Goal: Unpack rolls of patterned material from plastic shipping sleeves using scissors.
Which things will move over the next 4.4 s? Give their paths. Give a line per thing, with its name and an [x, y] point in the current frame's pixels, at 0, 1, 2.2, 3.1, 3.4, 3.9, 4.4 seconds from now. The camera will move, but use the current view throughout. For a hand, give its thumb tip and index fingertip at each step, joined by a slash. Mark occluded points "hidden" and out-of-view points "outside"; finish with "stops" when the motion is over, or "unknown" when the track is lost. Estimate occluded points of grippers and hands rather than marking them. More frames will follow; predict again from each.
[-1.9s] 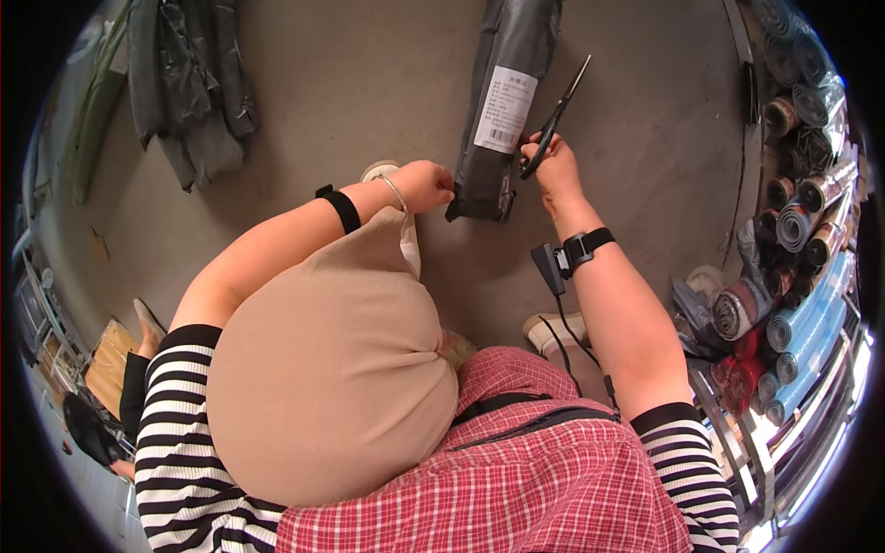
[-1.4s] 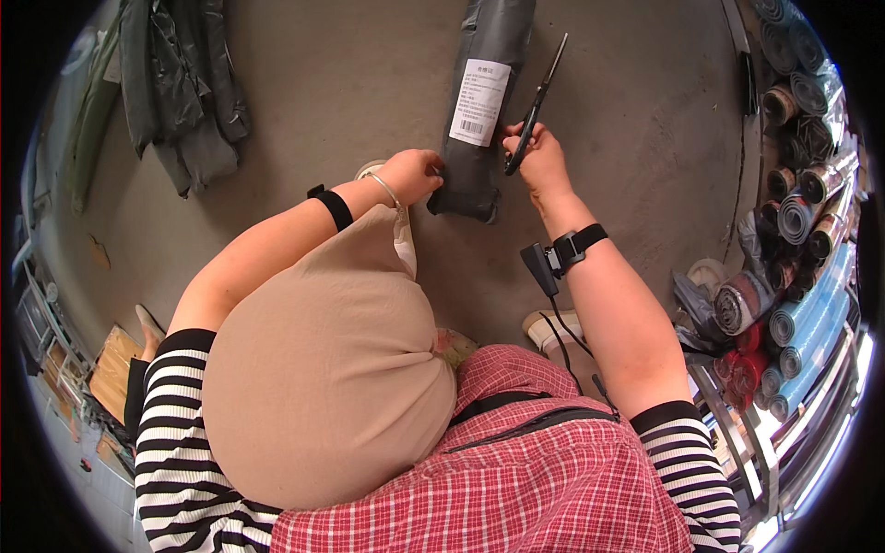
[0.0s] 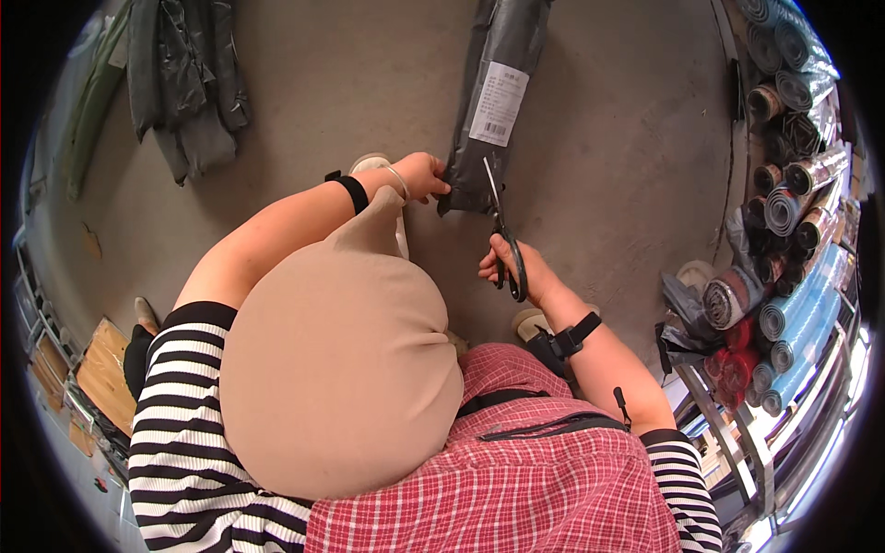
black scissors: [503, 235] [551, 81] [536, 197] stops
dark gray plastic shipping sleeve: [496, 102] [502, 119] [516, 115] [514, 107] [524, 111] [570, 111] hidden
left hand: [448, 189]/[447, 187] [457, 207]/[450, 206] [470, 177]/[465, 184] [463, 174]/[462, 179] [469, 179]/[471, 185] [465, 107]/[453, 116] unknown
right hand: [492, 234]/[487, 257] [553, 53]/[536, 95] [485, 175]/[487, 196] [491, 152]/[500, 133] [501, 171]/[520, 165] [564, 146]/[541, 133] [763, 418]/[810, 363]

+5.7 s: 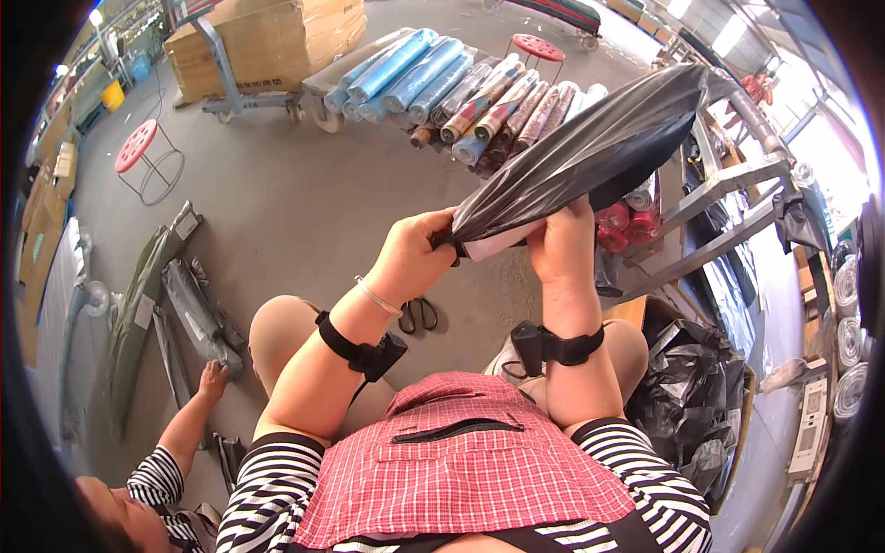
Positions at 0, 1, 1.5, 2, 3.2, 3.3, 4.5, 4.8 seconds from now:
dark gray plastic shipping sleeve: [581, 155] [319, 141] [252, 160] [329, 179] [436, 216] [444, 220] [635, 310] [654, 320]
white wrapped roll: [503, 241] [485, 235] [691, 147] hidden hidden hidden hidden hidden
left hand: [451, 252]/[470, 213] [281, 166]/[268, 181] [220, 184]/[222, 168] [264, 174]/[272, 153] [399, 211]/[419, 172] [407, 218]/[430, 181] [331, 187]/[428, 174] outside
right hand: [543, 182]/[545, 160] [496, 282]/[492, 255] [659, 247]/[664, 199] unknown

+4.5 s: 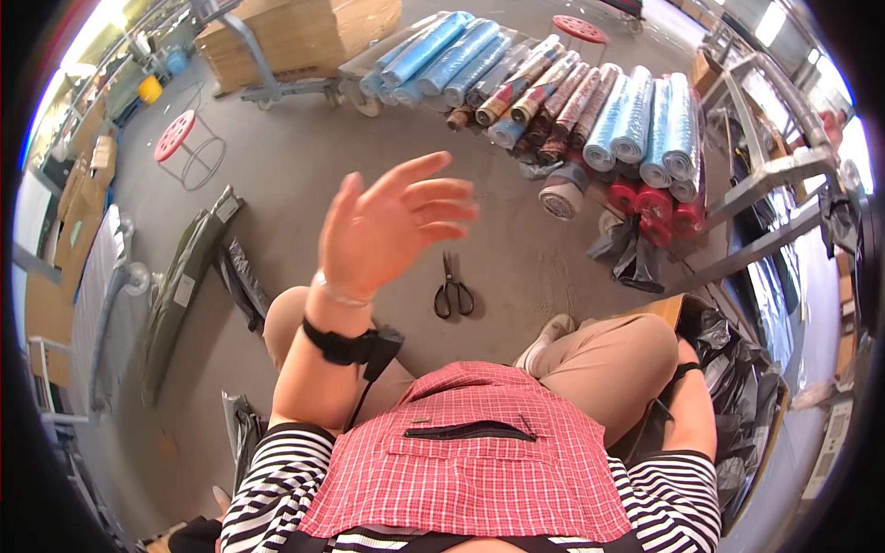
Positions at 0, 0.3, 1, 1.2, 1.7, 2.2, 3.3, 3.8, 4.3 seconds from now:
black scissors: [452, 288] [452, 288] [452, 288] [452, 288] [452, 288] [452, 288] [465, 295] [459, 292] [433, 281]
dark gray plastic shipping sleeve: [673, 310] [693, 323] hidden hidden hidden hidden hidden hidden hidden
dark gray plastic shipping sleeve: [245, 281] [245, 281] [245, 281] [245, 281] [245, 281] [245, 281] [257, 279] [320, 262] [315, 263]
left hand: [338, 172]/[441, 157] [158, 511]/[205, 528] outside outside [324, 529]/[353, 509] [212, 314]/[216, 312] [286, 305]/[281, 305] [324, 302]/[318, 305] [330, 287]/[331, 286]
right hand: [661, 346]/[660, 343] [697, 343]/[699, 345] [553, 8]/[548, 14] [462, 14]/[455, 21] [510, 255]/[505, 259] [501, 290]/[501, 292] [479, 314]/[490, 308] [474, 313]/[487, 305] [449, 299]/[456, 300]

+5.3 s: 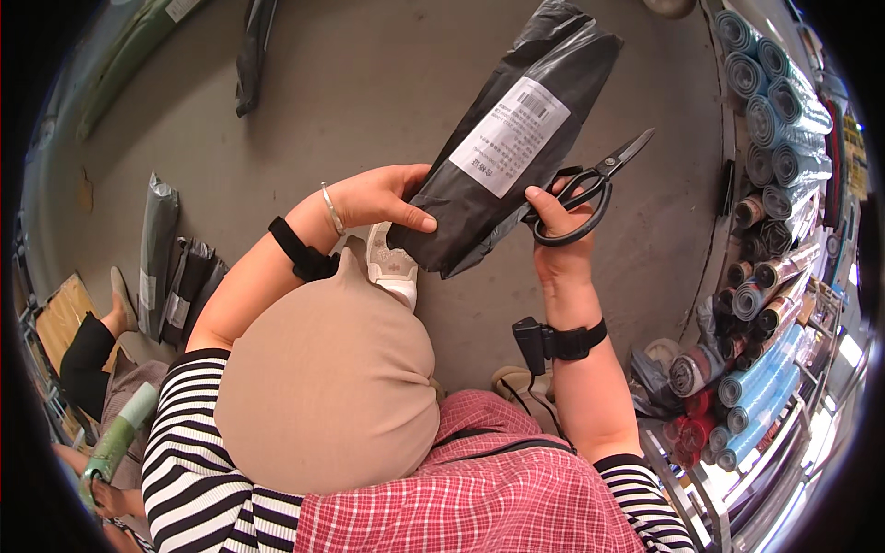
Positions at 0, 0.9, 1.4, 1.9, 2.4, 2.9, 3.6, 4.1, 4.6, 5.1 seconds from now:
black scissors: [590, 182] [527, 239] [485, 260] [497, 248] [490, 271] [493, 266] [542, 144] [543, 237] [546, 219] [546, 219]
dark gray plastic shipping sleeve: [506, 138] [489, 128] [492, 132] [495, 138] [491, 146] [490, 143] [492, 172] [500, 151] [502, 151] [492, 155]
left hand: [438, 232]/[457, 187] [454, 192]/[448, 193] [457, 194]/[456, 198] [464, 203]/[462, 208] [463, 212]/[460, 216] [458, 208]/[459, 211] [458, 239]/[467, 239] [465, 203]/[460, 201] [468, 189]/[463, 199] [439, 176]/[435, 186]
right hand: [533, 190]/[556, 187] [503, 243]/[509, 255] [481, 259]/[478, 292] [492, 238]/[481, 270] [489, 268]/[484, 303] [480, 260]/[473, 292] [533, 127]/[522, 164] [533, 234]/[546, 248] [476, 202]/[480, 219] [513, 217]/[516, 227]

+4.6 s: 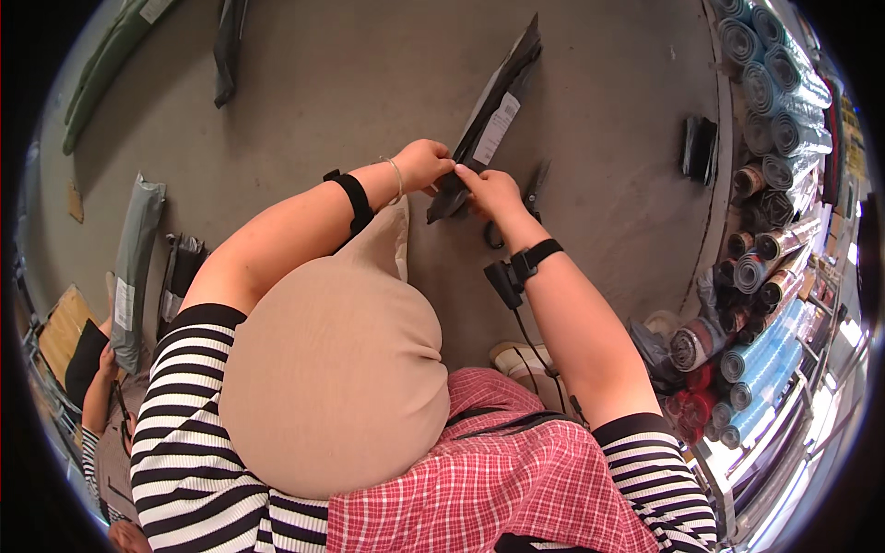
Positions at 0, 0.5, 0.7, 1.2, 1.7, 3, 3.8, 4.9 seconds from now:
dark gray plastic shipping sleeve: [488, 122] [479, 125] [481, 124] [491, 127] [507, 99] [487, 36] outside [623, 232]
red patterned roll: hidden [484, 134] [484, 134] [493, 133] [512, 127] [572, 118] [794, 292] hidden
dark gray plastic shipping sleeve: [228, 48] [228, 48] [228, 48] [228, 48] [228, 48] [228, 48] [228, 48] [188, 47]
left hand: [455, 162]/[450, 172] [424, 150]/[420, 161] [432, 158]/[428, 167] [453, 168]/[452, 175] [518, 120]/[490, 44] [393, 85]/[410, 73] [323, 35]/[337, 8] [232, 117]/[237, 93]
right hand: [464, 174]/[468, 192] [503, 188]/[507, 199] [500, 179]/[498, 189] [469, 171]/[481, 173] [496, 169]/[510, 158] [565, 119]/[555, 123] [777, 299]/[780, 303] [657, 248]/[661, 233]

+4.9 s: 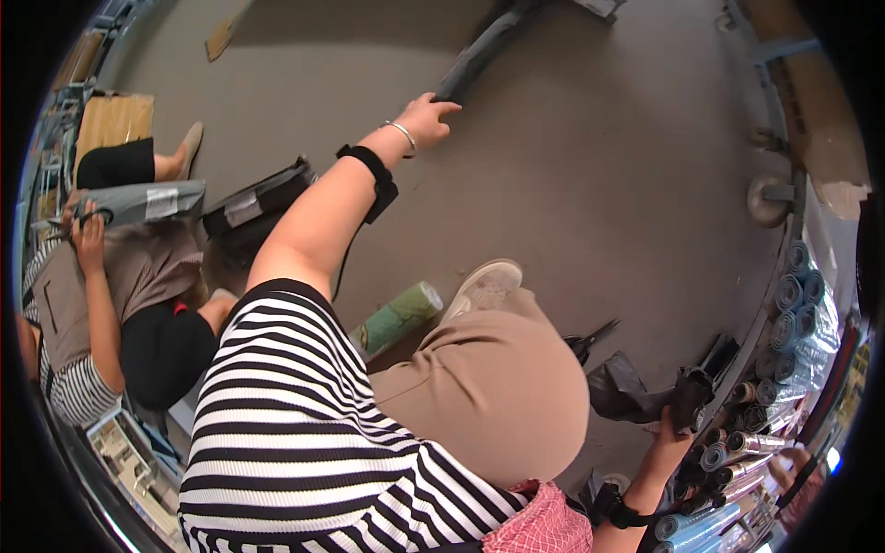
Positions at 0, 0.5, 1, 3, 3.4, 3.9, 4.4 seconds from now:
dark gray plastic shipping sleeve: [647, 393] [671, 435] [658, 483] hidden hidden hidden hidden
dark gray plastic shipping sleeve: [478, 53] [499, 126] [485, 142] stops
green patterned roll: [394, 319] [394, 319] [376, 323] [373, 19] [51, 196] hidden hidden
left hand: [441, 126]/[453, 110] [476, 182]/[501, 165] [401, 313]/[389, 287] unknown
right hand: [665, 412]/[671, 404] [673, 444]/[676, 435] [659, 487]/[669, 475] outside outside outside/[742, 530] outside

